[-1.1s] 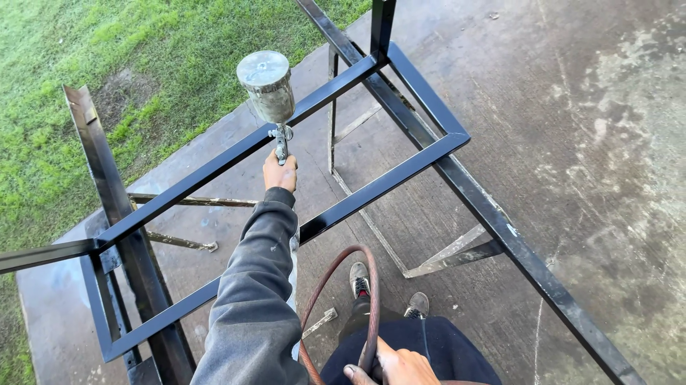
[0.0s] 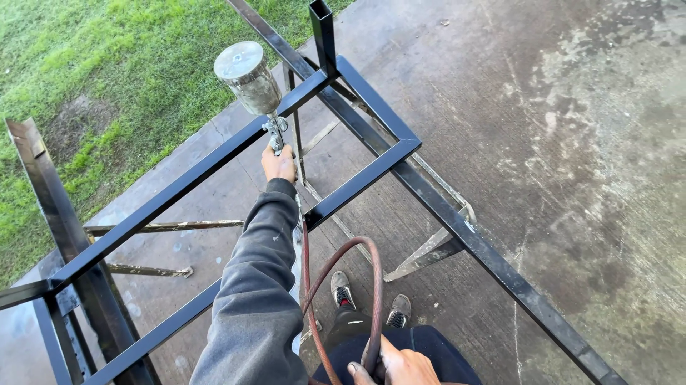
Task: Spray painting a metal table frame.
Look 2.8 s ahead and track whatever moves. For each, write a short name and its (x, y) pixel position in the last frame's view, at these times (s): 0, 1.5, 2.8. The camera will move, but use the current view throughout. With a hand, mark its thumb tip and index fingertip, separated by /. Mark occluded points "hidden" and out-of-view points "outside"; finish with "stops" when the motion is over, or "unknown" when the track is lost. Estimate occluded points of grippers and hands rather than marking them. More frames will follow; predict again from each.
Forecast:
metal paint spray gun: (262, 98) (275, 82) (182, 155)
red air hose: (370, 245) (385, 240) (327, 285)
left hand: (285, 149)/(287, 148) (304, 135)/(304, 136) (225, 199)/(228, 200)
right hand: (356, 368)/(365, 360) (361, 365)/(373, 339) outside

